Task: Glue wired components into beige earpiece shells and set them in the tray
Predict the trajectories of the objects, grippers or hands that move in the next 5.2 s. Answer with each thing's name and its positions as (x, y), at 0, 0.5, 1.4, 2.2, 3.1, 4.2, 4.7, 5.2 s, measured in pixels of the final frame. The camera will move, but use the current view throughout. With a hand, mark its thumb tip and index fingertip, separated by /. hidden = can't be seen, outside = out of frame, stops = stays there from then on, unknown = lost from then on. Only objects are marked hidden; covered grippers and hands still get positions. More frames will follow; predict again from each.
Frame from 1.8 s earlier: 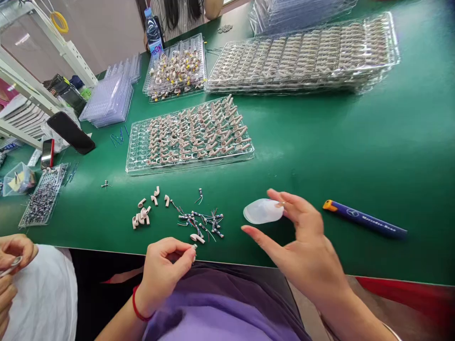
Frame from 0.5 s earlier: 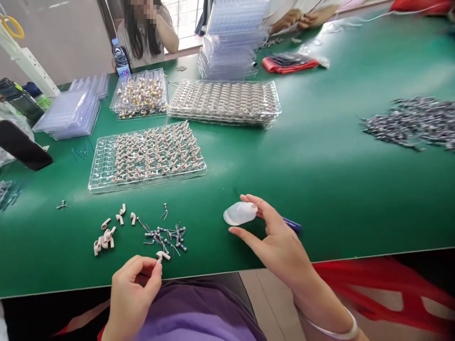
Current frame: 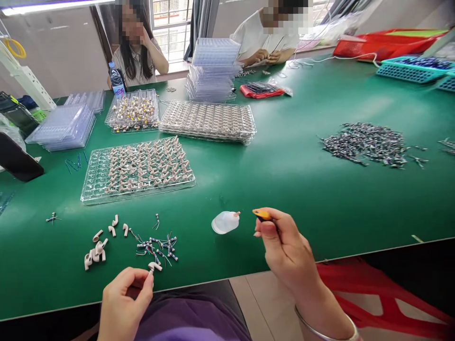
translucent glue bottle: (225, 223) (225, 223) (225, 223) (225, 223) hidden (208, 299) (205, 308) (206, 309)
blue utility knife with orange tip: (270, 219) (262, 220) (261, 217) (263, 212) (254, 225) stops
beige earpiece shell: (151, 271) (151, 271) (151, 271) (151, 271) (154, 276) (156, 279) stops
left hand: (154, 277)/(154, 284) (154, 276)/(154, 284) (154, 278)/(154, 284) (153, 278)/(154, 285) (153, 282)/(156, 289) (155, 283)/(157, 291) stops
right hand: (265, 222)/(251, 215) (253, 210)/(253, 228) (254, 208)/(253, 225) (256, 205)/(252, 218) unknown

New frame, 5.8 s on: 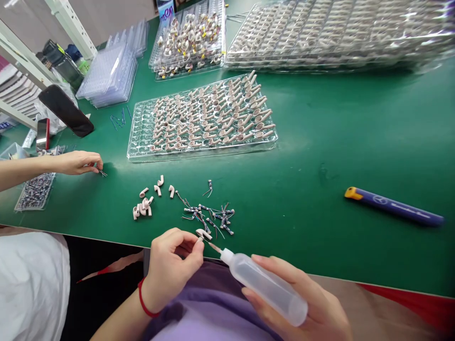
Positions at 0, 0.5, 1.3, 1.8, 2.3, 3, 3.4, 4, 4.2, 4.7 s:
translucent glue bottle: (265, 285) (265, 285) (265, 286) (301, 222) (308, 219) stops
beige earpiece shell: (200, 240) (200, 240) (201, 239) (197, 244) (209, 276) (210, 269) stops
left hand: (199, 243)/(202, 250) (199, 243)/(202, 251) (199, 243)/(202, 251) (198, 244)/(199, 248) (212, 274)/(209, 276) (214, 266)/(214, 274) (215, 266)/(215, 273) (216, 264)/(215, 272) (218, 265)/(216, 271) (214, 264)/(216, 268)
right hand: (253, 285)/(254, 262) (255, 286)/(255, 264) (252, 285)/(254, 261) (279, 233)/(298, 210) (271, 265)/(273, 263) (227, 271)/(213, 276) (227, 270)/(219, 281) (227, 268)/(220, 282) (227, 268)/(218, 277) (225, 268)/(217, 278)

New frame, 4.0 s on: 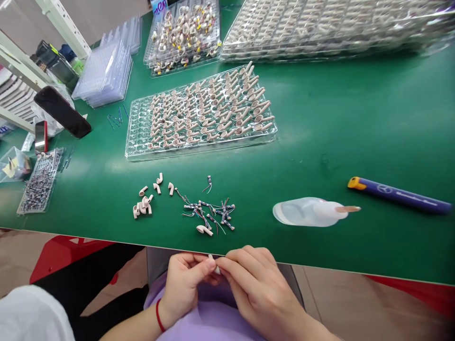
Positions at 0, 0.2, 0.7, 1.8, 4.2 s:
beige earpiece shell: (214, 264) (214, 264) (213, 264) (223, 282) (148, 142)
left hand: (217, 261)/(217, 268) (219, 261)/(218, 268) (215, 261)/(217, 265) (217, 290)/(223, 280) (150, 138)/(150, 140)
right hand: (229, 264)/(222, 278) (229, 264)/(219, 274) (226, 264)/(219, 274) (235, 279)/(224, 279) (246, 227)/(217, 214)

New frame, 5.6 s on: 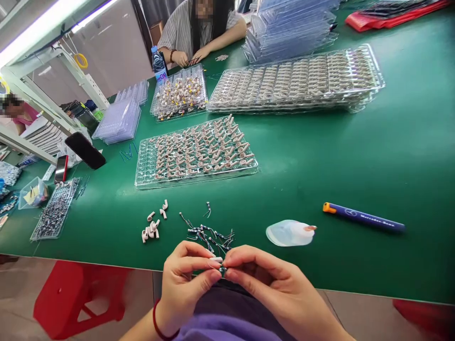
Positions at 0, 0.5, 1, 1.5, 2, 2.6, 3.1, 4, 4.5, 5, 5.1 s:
beige earpiece shell: (215, 260) (207, 267) (207, 265) (210, 272) (210, 273) (218, 280) (224, 290) (224, 294) (226, 298) stops
small wired component: (223, 270) (221, 270) (226, 269) (225, 270) (225, 273) (226, 279) (230, 281) (232, 284) stops
left hand: (220, 273)/(221, 266) (208, 282)/(213, 275) (209, 272)/(206, 262) (216, 274)/(212, 267) (217, 277)/(211, 271) (229, 289)/(224, 285) (230, 285)/(229, 292) (226, 282)/(227, 291) (229, 284)/(228, 295) stops
right hand: (225, 271)/(225, 268) (229, 272)/(230, 275) (245, 274)/(239, 278) (250, 278)/(238, 282) (249, 281)/(237, 285) (241, 277)/(229, 283) (242, 279)/(234, 292) (239, 280)/(237, 293) (233, 284)/(234, 296) (232, 281)/(228, 289) (232, 284)/(227, 293)

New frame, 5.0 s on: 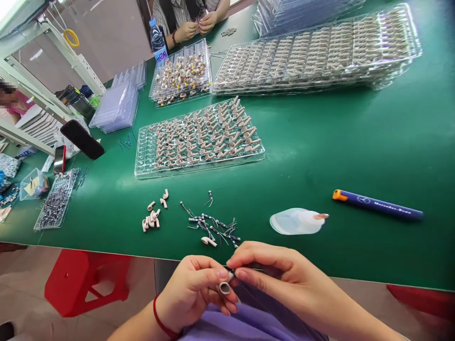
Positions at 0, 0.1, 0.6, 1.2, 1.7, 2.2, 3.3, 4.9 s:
beige earpiece shell: (225, 285) (226, 285) (226, 286) (226, 281) (216, 270) (216, 274) (220, 273) (205, 253)
small wired component: (231, 272) (231, 275) (232, 276) (231, 270) hidden hidden (221, 267) hidden
left hand: (230, 271)/(229, 283) (230, 271)/(227, 283) (230, 271)/(227, 283) (227, 268)/(229, 278) (217, 258)/(217, 261) (218, 267)/(220, 269) (224, 273)/(223, 275) (199, 254)/(208, 254)
right hand: (232, 269)/(227, 276) (232, 272)/(227, 280) (229, 274)/(227, 280) (235, 269)/(232, 264) (228, 281)/(220, 285) (229, 285)/(226, 292) (235, 272)/(224, 270) (275, 233)/(302, 198)

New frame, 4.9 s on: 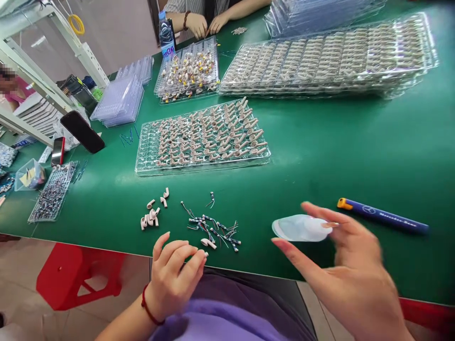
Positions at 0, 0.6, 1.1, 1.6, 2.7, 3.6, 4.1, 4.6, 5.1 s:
translucent glue bottle: (302, 228) (261, 278) (257, 286) (258, 288) (288, 239) stops
beige earpiece shell: (205, 254) (202, 249) (202, 249) (203, 250) (211, 287) (215, 279) (215, 278) (221, 293) (229, 306)
left hand: (197, 255)/(208, 255) (198, 252)/(203, 252) (199, 252)/(203, 253) (199, 253)/(203, 253) (211, 281)/(215, 284) (218, 273)/(221, 283) (218, 273)/(221, 284) (224, 285)/(227, 296) (236, 307)/(239, 315)
right hand: (278, 237)/(308, 204) (252, 283)/(252, 261) (249, 286)/(244, 268) (250, 289)/(245, 269) (279, 257)/(317, 240) (229, 280)/(216, 278) (230, 279)/(217, 277) (240, 279)/(224, 277) (243, 289)/(229, 298)

